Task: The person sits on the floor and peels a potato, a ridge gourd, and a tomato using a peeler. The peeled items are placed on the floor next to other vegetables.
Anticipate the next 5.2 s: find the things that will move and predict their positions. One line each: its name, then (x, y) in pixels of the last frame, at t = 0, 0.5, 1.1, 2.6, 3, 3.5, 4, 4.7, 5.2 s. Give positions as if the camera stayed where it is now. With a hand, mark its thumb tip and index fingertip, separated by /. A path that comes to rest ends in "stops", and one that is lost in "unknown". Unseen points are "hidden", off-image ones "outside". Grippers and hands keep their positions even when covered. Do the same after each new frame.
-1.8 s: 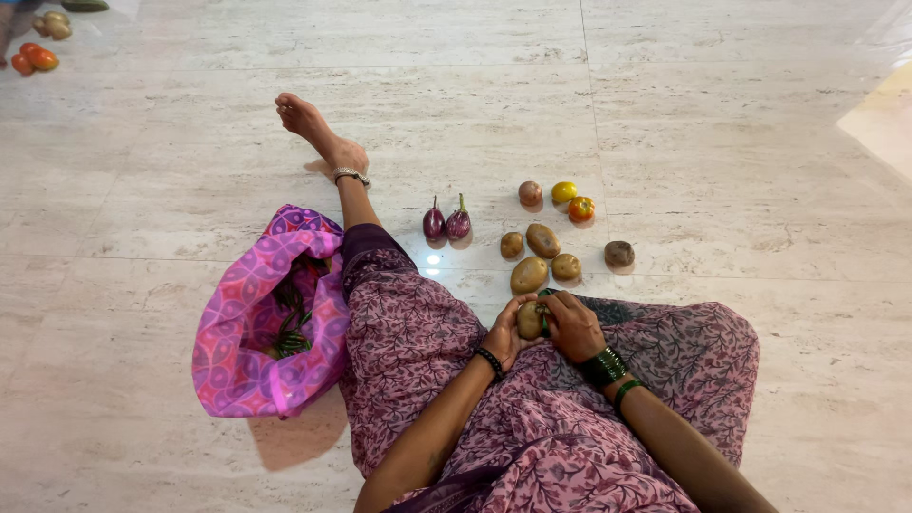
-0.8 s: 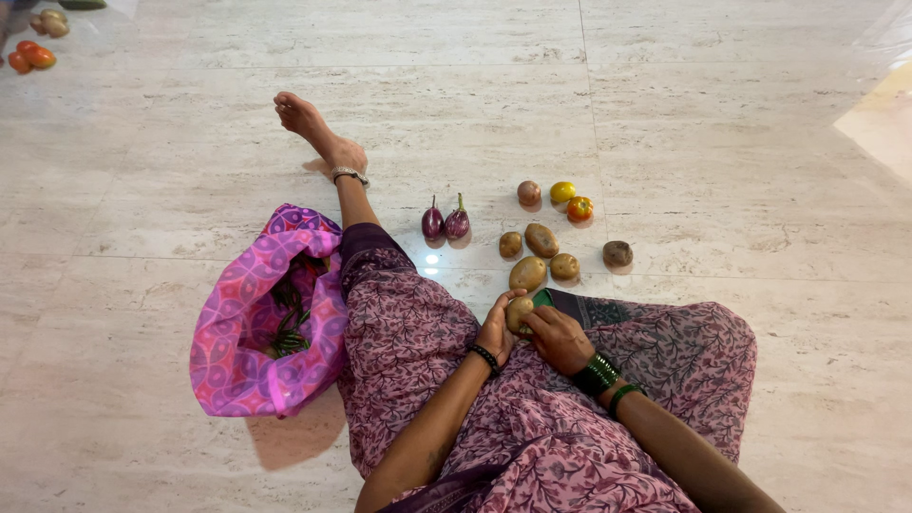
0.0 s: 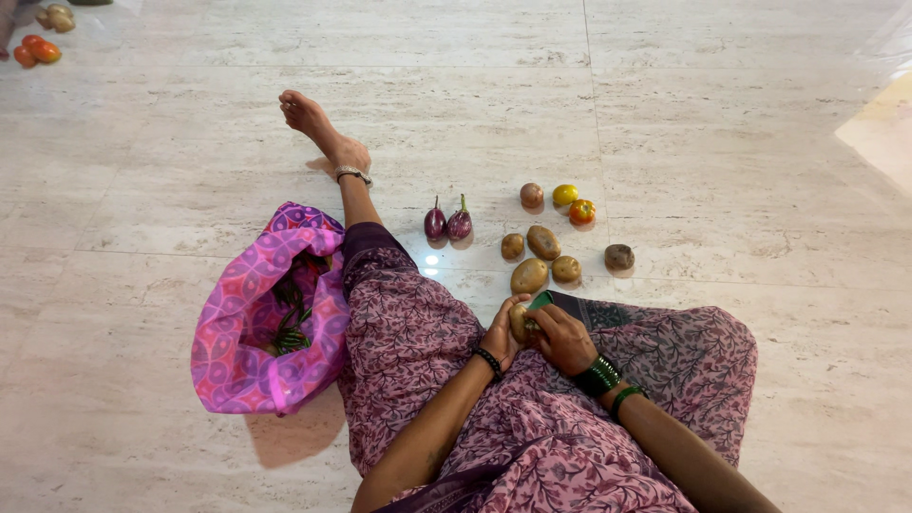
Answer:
small greenish peeler: (532, 325) (537, 317) hidden hidden (541, 321) (528, 330) (529, 329) (531, 326) (547, 311)
right hand: (534, 330)/(529, 314) (542, 321)/(533, 303) (527, 336)/(523, 321) (526, 344)/(519, 326) (545, 321)/(538, 303) (530, 333)/(526, 319) (530, 336)/(521, 323) (533, 332)/(527, 315) (550, 302)/(547, 291)

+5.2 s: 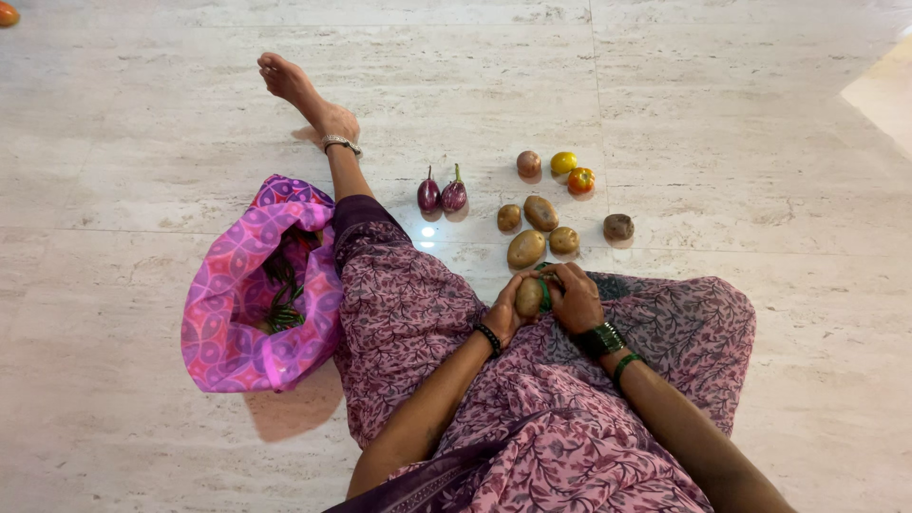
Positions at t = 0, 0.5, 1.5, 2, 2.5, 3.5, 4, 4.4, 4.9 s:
oval brown potato: (529, 296) (490, 249) (508, 246) stops
striped green gourd: hidden hidden hidden hidden hidden (328, 238) (310, 312) (431, 296) (569, 280)
small greenish peeler: (544, 289) (550, 295) (546, 298) (544, 298) (542, 298) (547, 299) (553, 297) (564, 300) (598, 287)
pink and purple patterned bag: (264, 286) (264, 286) (264, 286) (276, 279) (271, 284) (282, 282) (295, 283) stops
left hand: (519, 277)/(535, 275) (480, 236)/(497, 230) (418, 266)/(426, 227) (345, 324)/(350, 308) (321, 237)/(334, 226) (326, 236)/(320, 212) (292, 374)/(294, 342) (395, 365)/(414, 338) (555, 282)/(575, 276)
right hand: (548, 280)/(544, 269) (544, 294)/(541, 286) (534, 298)/(534, 290) (532, 299)/(532, 291) (530, 300)/(530, 292) (539, 301)/(537, 291) (542, 299)/(540, 290) (559, 293)/(554, 291) (590, 281)/(588, 275)

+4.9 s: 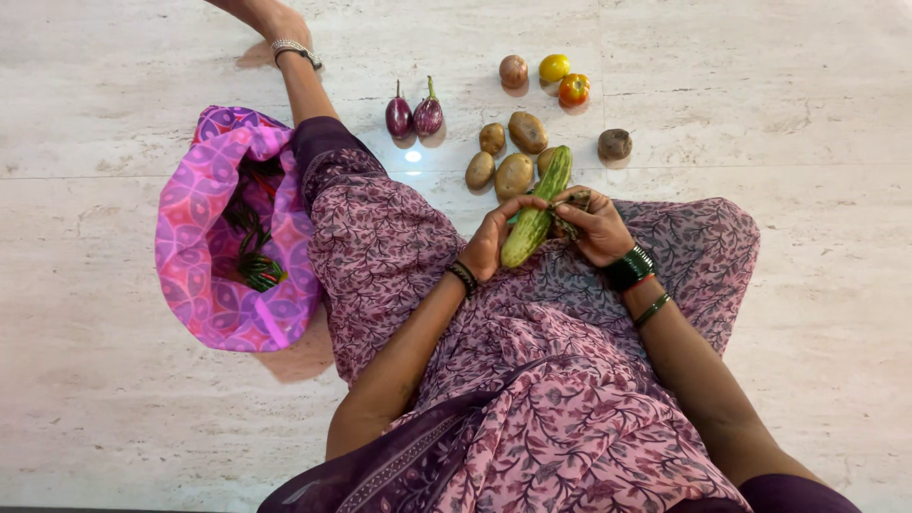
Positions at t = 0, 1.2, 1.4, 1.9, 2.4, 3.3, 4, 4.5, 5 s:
striped green gourd: (537, 208) (491, 186) (487, 187) (481, 185) (474, 184) (510, 202) (518, 226) (495, 212) (516, 229)
small greenish peeler: (569, 214) hidden hidden hidden hidden (533, 156) (526, 189) (496, 258) (537, 213)
dark round beetroot: (614, 144) (586, 174) (587, 177) (581, 181) stops
left hand: (522, 211)/(543, 203) (472, 194)/(487, 173) (451, 197)/(473, 159) (453, 193)/(469, 153) (450, 190)/(459, 154) (499, 200)/(507, 166) (513, 227)/(517, 193) (482, 203)/(497, 182) (513, 227)/(518, 194)
right hand: (561, 207)/(559, 201) (577, 196)/(594, 156) (589, 178)/(617, 142) (541, 233)/(541, 215) (528, 234)/(528, 227) (544, 166)/(535, 144) (541, 189)/(527, 170) (512, 256)/(496, 240) (547, 215)/(542, 199)

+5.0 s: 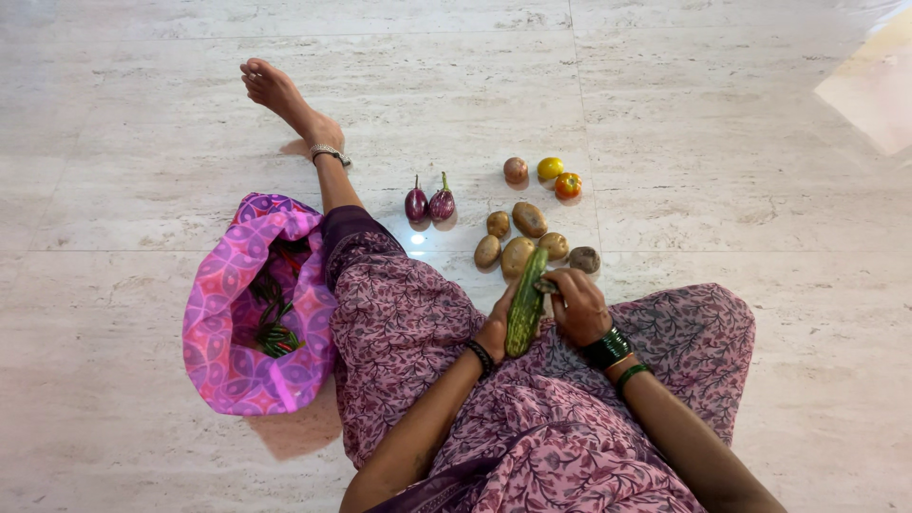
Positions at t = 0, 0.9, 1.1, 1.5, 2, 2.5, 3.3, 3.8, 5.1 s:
striped green gourd: (526, 301) (522, 301) (500, 285) (528, 306) (501, 289) (519, 297) stops
small greenish peeler: (546, 286) (540, 289) (516, 310) (544, 285) (512, 315) (531, 294) (526, 300) (533, 293) (536, 293)
left hand: (523, 298)/(527, 269) (520, 292)/(530, 269) (488, 276)/(506, 266) (524, 302)/(531, 274) (487, 272)/(510, 273) (514, 288)/(521, 268) (512, 287)/(519, 266) (517, 290)/(525, 272) (520, 294)/(526, 270)
right hand: (554, 288)/(549, 274) (549, 293)/(543, 275) (527, 311)/(517, 296) (552, 291)/(547, 276) (531, 313)/(510, 296) (543, 298)/(532, 279) (534, 302)/(525, 284) (540, 297)/(531, 277) (538, 293)/(534, 279)

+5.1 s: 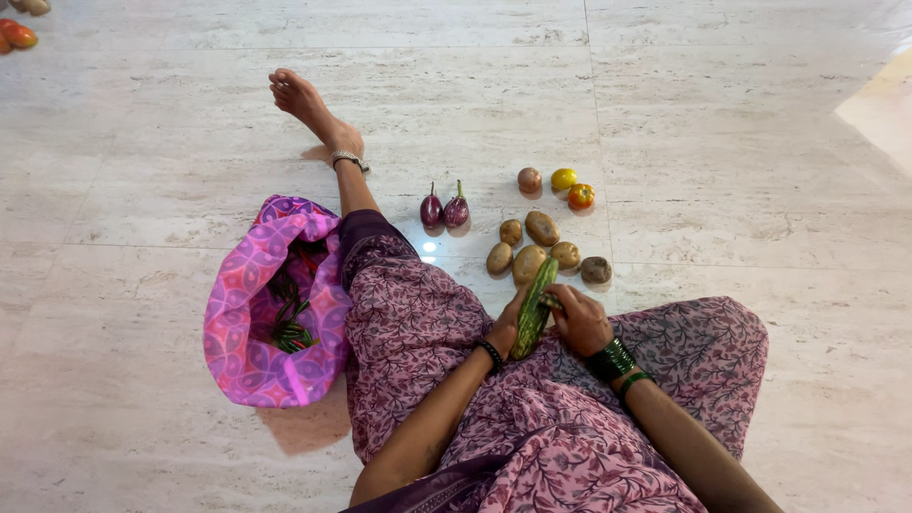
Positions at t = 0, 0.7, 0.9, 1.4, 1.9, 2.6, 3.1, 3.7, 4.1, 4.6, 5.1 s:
small greenish peeler: (549, 301) (529, 307) (554, 293) (537, 307) (569, 282) (534, 310) (562, 287) (571, 279) (549, 296) stops
left hand: (532, 303)/(539, 279) (516, 292)/(523, 271) (534, 305)/(539, 279) (518, 294)/(522, 270) (543, 310)/(550, 286) (517, 291)/(520, 268) (539, 305)/(547, 282) (538, 305)/(546, 280) (524, 291)/(542, 281) (534, 304)/(540, 280) (535, 304)/(544, 281)
right hand: (551, 301)/(547, 287) (543, 311)/(533, 290) (558, 293)/(553, 280) (544, 309)/(537, 295) (567, 286)/(568, 276) (542, 313)/(536, 299) (564, 289)/(561, 273) (573, 284)/(570, 270) (556, 295)/(548, 281) stops

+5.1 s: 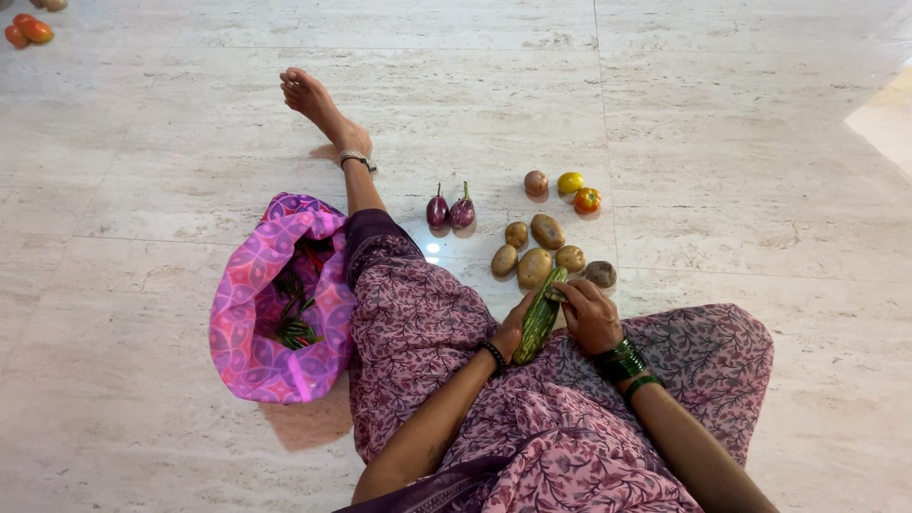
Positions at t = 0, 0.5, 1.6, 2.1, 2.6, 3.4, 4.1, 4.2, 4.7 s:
small greenish peeler: (554, 295) (556, 293) (561, 290) (569, 287) (577, 280) (559, 293) (571, 285) stops
right hand: (563, 300)/(557, 282) (565, 297)/(559, 280) (570, 296)/(561, 279) (574, 293)/(567, 275) (580, 283)/(577, 270) (564, 299)/(559, 283) (573, 288)/(571, 275) stops

